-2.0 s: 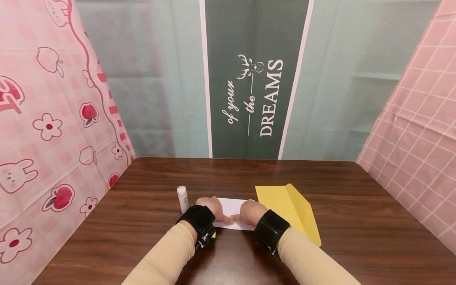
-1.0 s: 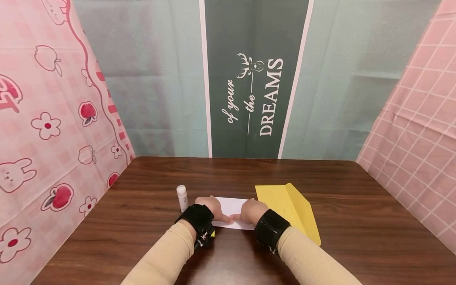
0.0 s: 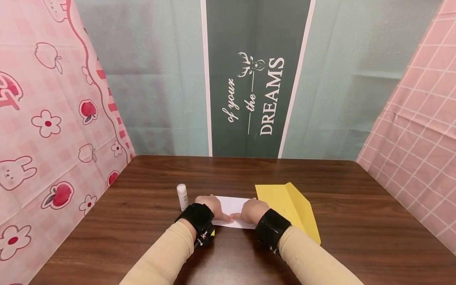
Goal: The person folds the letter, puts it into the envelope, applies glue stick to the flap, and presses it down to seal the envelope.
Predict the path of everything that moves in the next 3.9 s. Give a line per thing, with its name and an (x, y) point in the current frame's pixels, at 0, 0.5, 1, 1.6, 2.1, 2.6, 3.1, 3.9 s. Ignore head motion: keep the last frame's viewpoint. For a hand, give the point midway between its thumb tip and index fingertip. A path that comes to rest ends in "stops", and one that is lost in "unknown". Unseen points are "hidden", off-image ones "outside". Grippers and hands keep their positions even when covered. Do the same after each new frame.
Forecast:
white paper letter: (232, 210) (231, 209) (233, 217) (229, 186) (227, 196) (233, 197) (233, 198) (231, 208)
left hand: (226, 219) (226, 216) (225, 209) (222, 176) (232, 185) (236, 190) (226, 187) (218, 211)
right hand: (246, 220) (245, 220) (250, 213) (239, 186) (235, 203) (243, 190) (245, 194) (250, 215)

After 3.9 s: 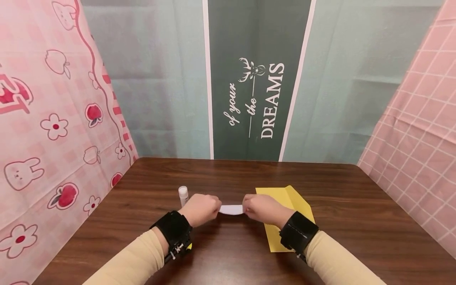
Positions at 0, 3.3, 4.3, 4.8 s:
left hand: (218, 213) (236, 214) (232, 216) (233, 217)
right hand: (250, 216) (239, 216) (241, 222) (242, 218)

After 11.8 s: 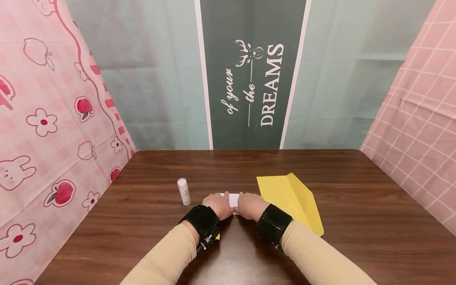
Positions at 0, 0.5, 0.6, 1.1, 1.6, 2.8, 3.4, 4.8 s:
white paper letter: (233, 202) (233, 202) (233, 202) (233, 202) (232, 202) (230, 203) (233, 207) (266, 189)
left hand: (235, 204) (234, 204) (235, 203) (236, 204) (232, 211) stops
right hand: (241, 206) (244, 212) (243, 211) (242, 205) (244, 212) (243, 210) (242, 207) (282, 183)

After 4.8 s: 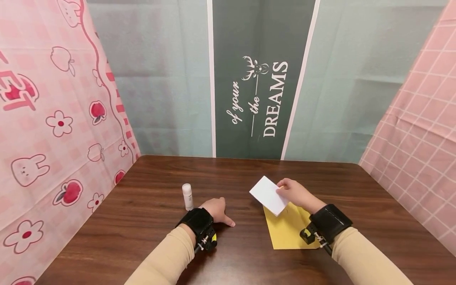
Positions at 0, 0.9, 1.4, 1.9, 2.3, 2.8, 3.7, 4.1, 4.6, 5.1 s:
white paper letter: (269, 196) (317, 197) (320, 200) (325, 205) (329, 209) stops
yellow envelope: (289, 220) (289, 220) (289, 220) (289, 220) (289, 220) (283, 217) (243, 219) (245, 220) stops
left hand: (232, 217) (232, 217) (233, 218) (233, 217) (233, 218) (232, 217) (235, 226) (231, 230) (230, 229) (247, 233)
right hand: (283, 192) (334, 196) unknown

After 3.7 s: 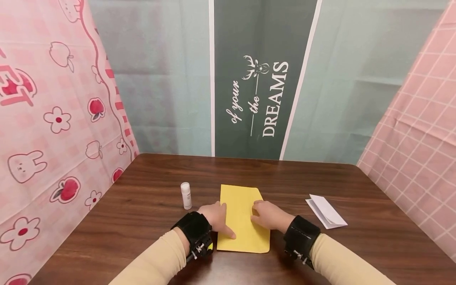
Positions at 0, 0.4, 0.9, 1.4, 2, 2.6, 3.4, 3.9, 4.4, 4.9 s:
white paper letter: (326, 211) (326, 211) (326, 211) (326, 211) (326, 211) (326, 211) (325, 210) (327, 211) (326, 211) (300, 207)
left hand: (234, 226) (229, 229) (229, 228) (246, 232) (268, 249) stops
right hand: (257, 218) (259, 221) (260, 223) (260, 221) (260, 220) (266, 211) (334, 213) (340, 216) (336, 214) (307, 209)

